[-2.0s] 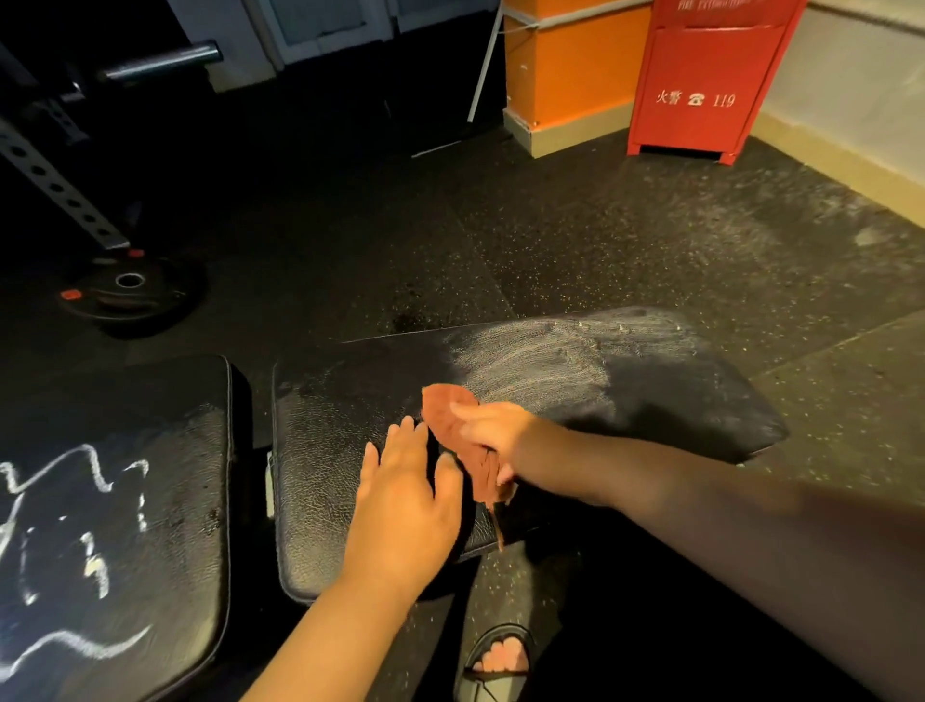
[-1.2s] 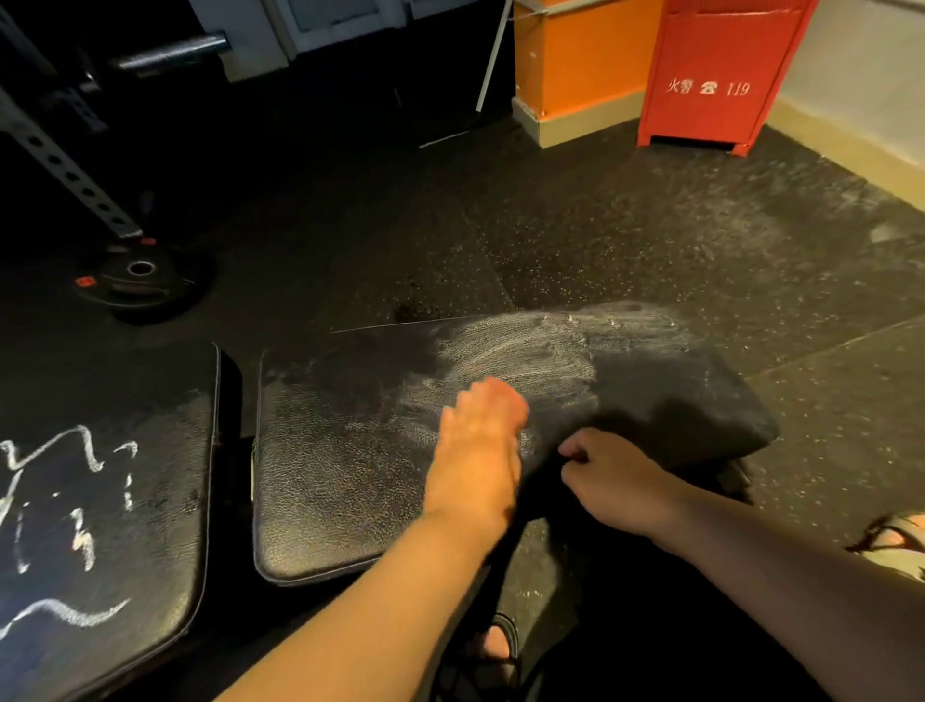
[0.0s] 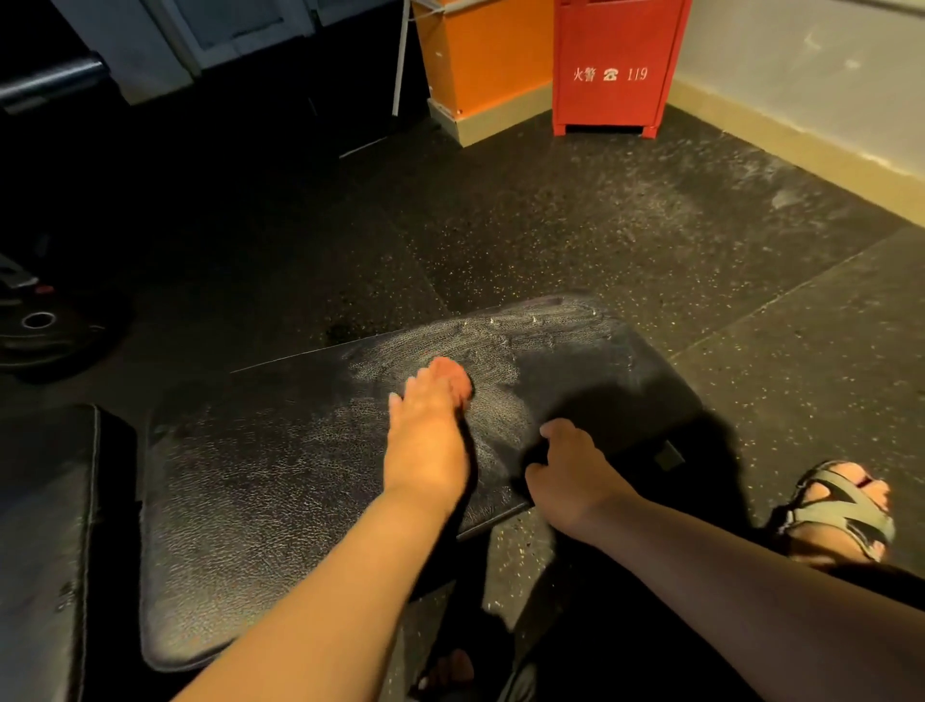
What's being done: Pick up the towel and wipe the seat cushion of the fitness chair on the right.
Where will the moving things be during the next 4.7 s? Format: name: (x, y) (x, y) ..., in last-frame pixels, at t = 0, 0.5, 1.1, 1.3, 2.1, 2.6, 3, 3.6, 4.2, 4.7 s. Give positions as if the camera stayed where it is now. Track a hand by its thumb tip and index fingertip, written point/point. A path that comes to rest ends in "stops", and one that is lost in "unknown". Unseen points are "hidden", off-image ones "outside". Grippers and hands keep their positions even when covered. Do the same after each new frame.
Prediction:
small orange towel: (449, 384) (447, 406) (474, 426) (400, 410) (476, 417) (461, 429) (446, 452) (248, 444) (326, 494) (250, 431)
left hand: (432, 426)/(435, 373) (427, 417)/(410, 375) (456, 449)/(455, 413) (402, 418)/(384, 376) (465, 468)/(484, 419) (426, 468)/(463, 432) (420, 502)/(448, 444) (253, 493)/(248, 443) (330, 549)/(327, 492) (248, 485)/(256, 460)
right hand: (528, 461)/(540, 424) (514, 460)/(528, 426) (509, 458)/(515, 434) (513, 466)/(520, 436) (513, 464)/(516, 430) (513, 462)/(511, 422) (479, 477)/(455, 455) (430, 481)/(401, 434) (407, 485)/(377, 441) (391, 480)/(360, 436)

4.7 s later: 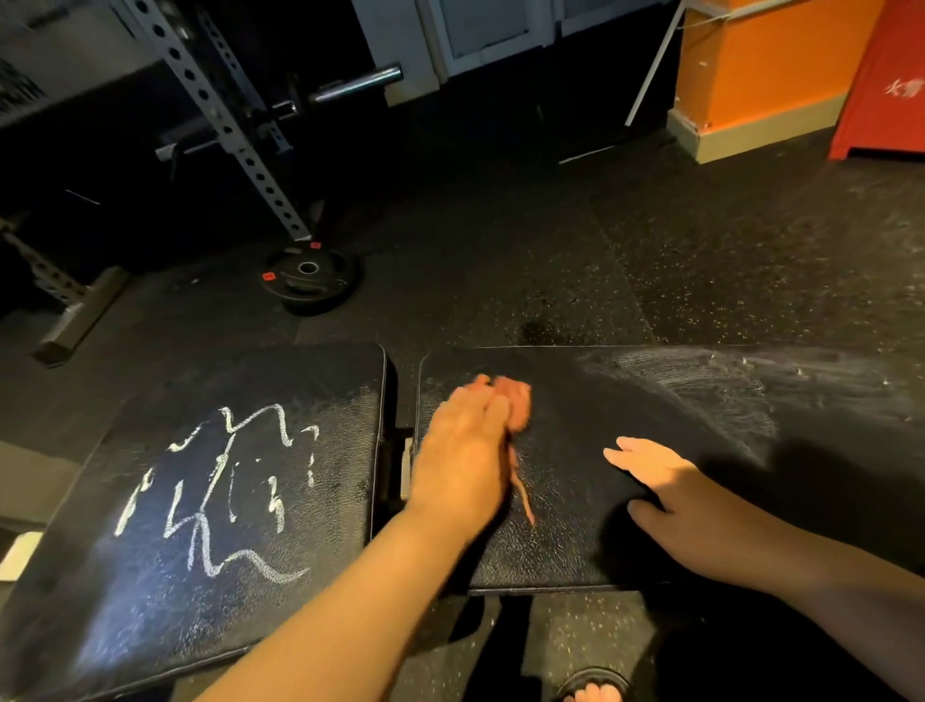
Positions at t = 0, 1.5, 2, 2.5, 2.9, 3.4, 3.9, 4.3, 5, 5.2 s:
small orange towel: (506, 405) (669, 421) (741, 450) (754, 460) (742, 436) (773, 459) (741, 453) (755, 447) (654, 392) (780, 482)
left hand: (495, 452)/(506, 432) (688, 464)/(678, 419) (729, 503)/(752, 457) (744, 498)/(764, 452) (748, 478)/(748, 419) (767, 502)/(771, 468) (719, 477)/(724, 434) (734, 479)/(752, 439) (657, 435)/(647, 406) (764, 520)/(785, 464)
right hand: (630, 495)/(600, 440) (715, 507)/(707, 455) (760, 514)/(767, 462) (767, 516)/(774, 465) (763, 520)/(775, 462) (782, 522)/(753, 500) (773, 523)/(778, 471) (772, 522)/(780, 466) (774, 525)/(783, 470) (818, 535)/(805, 472)

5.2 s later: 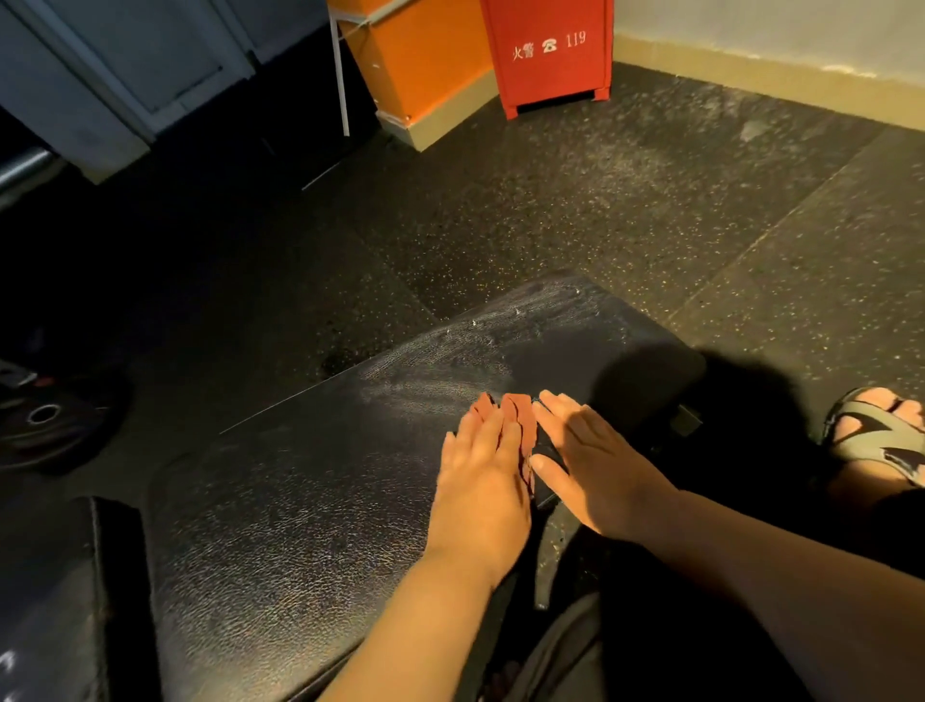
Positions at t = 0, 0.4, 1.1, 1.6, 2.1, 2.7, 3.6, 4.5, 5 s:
small orange towel: (513, 424) (478, 423) (504, 420) (527, 414) (552, 386) (560, 374) (613, 341) (499, 353) (553, 316)
left hand: (514, 464)/(512, 406) (497, 470)/(479, 428) (487, 466)/(493, 408) (511, 455)/(512, 399) (555, 431)/(538, 378) (486, 456)/(479, 415) (487, 460)/(484, 421) (496, 427)/(491, 395) (449, 442)/(453, 397)
right hand: (540, 460)/(536, 401) (540, 461)/(540, 398) (577, 435)/(574, 398) (590, 427)/(586, 391) (535, 420)/(524, 394) (552, 402)/(552, 395) (623, 354)/(619, 332) (508, 382)/(494, 385) (546, 330)/(530, 331)

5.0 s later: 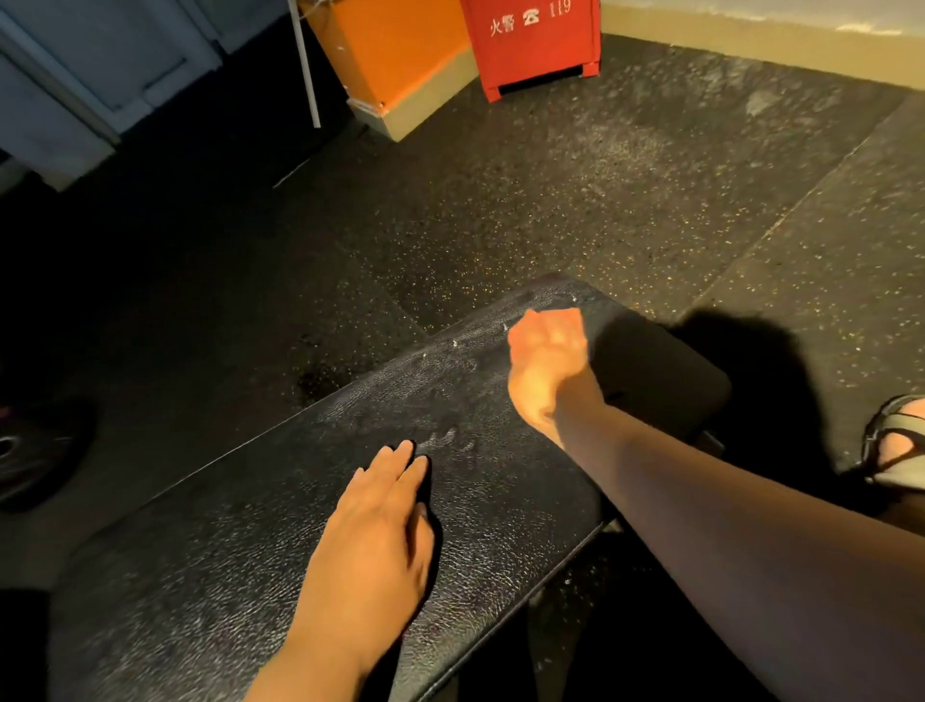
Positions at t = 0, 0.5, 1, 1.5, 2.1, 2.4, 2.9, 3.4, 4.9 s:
small orange towel: (543, 331) (462, 352) (366, 398) (280, 440) (371, 419) (332, 471) (288, 511) (258, 483) outside
left hand: (421, 504)/(425, 444) (362, 493)/(358, 446) (339, 503)/(336, 452) (303, 522)/(298, 471) (296, 536)/(287, 475) (283, 623)/(274, 540) outside/(239, 699) outside outside
right hand: (536, 349)/(518, 348) (459, 369)/(448, 388) (372, 413)/(354, 417) (288, 484)/(274, 485) (396, 440)/(377, 450) (335, 500)/(319, 488) (292, 538)/(291, 556) (261, 518)/(252, 507) outside/(187, 670)

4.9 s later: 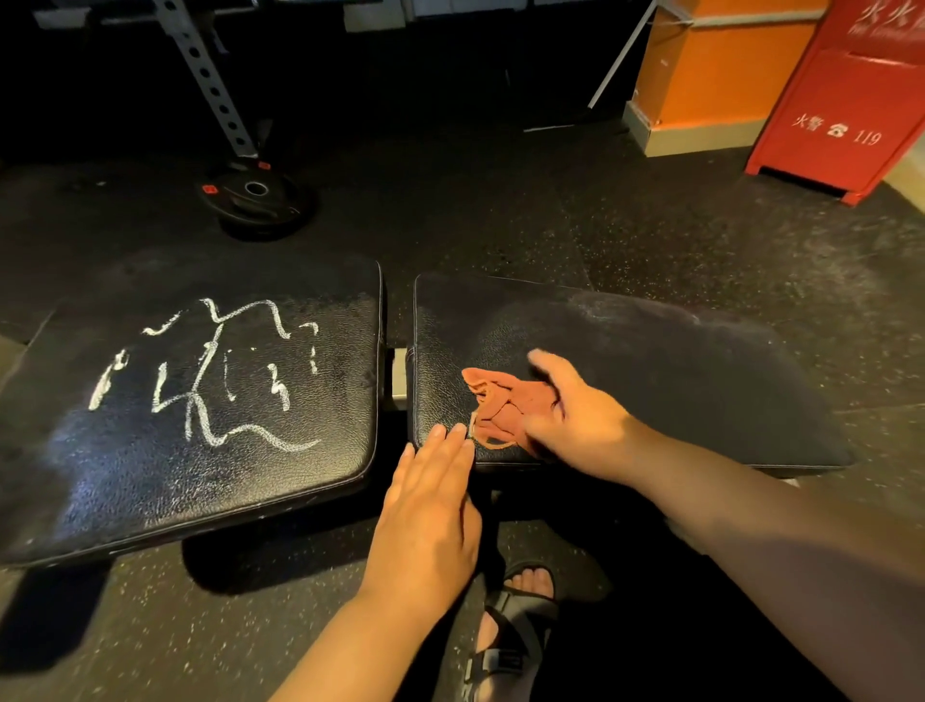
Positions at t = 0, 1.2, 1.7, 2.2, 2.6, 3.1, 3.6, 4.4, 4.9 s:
small orange towel: (507, 408) (502, 355) (534, 371) (547, 384) (546, 381) (493, 405) (507, 357) (520, 301) (504, 299)
left hand: (461, 499)/(471, 442) (474, 416)/(472, 373) (475, 419)/(471, 376) (473, 428)/(475, 379) (469, 431)/(471, 380) (476, 424)/(475, 374) (473, 392)/(477, 354) (474, 395)/(465, 354) (471, 397)/(461, 356)
right hand: (532, 413)/(527, 361) (518, 378)/(498, 324) (557, 392)/(542, 336) (553, 411)/(559, 350) (554, 399)/(547, 350) (502, 435)/(485, 357) (535, 376)/(512, 322) (542, 323)/(529, 273) (514, 321)/(505, 275)

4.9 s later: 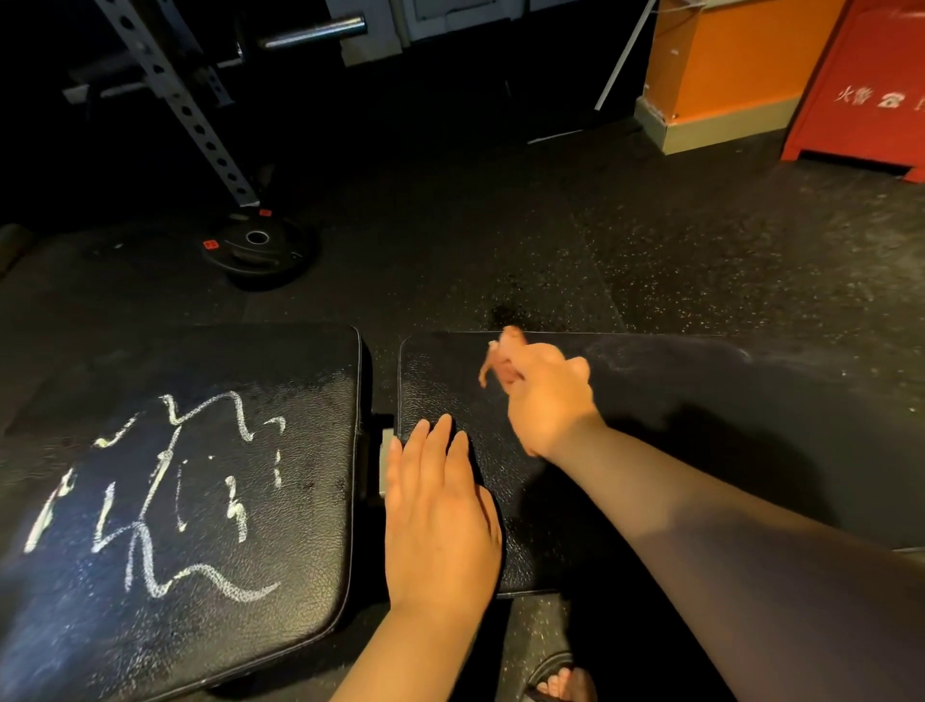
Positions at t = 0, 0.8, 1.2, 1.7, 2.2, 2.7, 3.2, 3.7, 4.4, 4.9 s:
small orange towel: (506, 360) (410, 364) (420, 373) (519, 392) (574, 437) (571, 486) (556, 518) (475, 440) (494, 382) (467, 320)
left hand: (471, 496)/(455, 442) (475, 497)/(460, 435) (475, 500)/(457, 430) (446, 495)/(424, 422) (451, 485)/(449, 431) (465, 498)/(478, 456) (513, 563)/(568, 490) (446, 491)/(473, 413) (466, 406)/(501, 366) (456, 331)/(472, 313)
right hand: (519, 387)/(505, 331) (443, 376)/(404, 334) (461, 382)/(419, 346) (547, 417)/(523, 353) (598, 481)/(588, 400) (569, 491)/(580, 436) (618, 480)/(598, 492) (599, 471)/(576, 449) (594, 476)/(573, 454) (597, 466)/(570, 448)

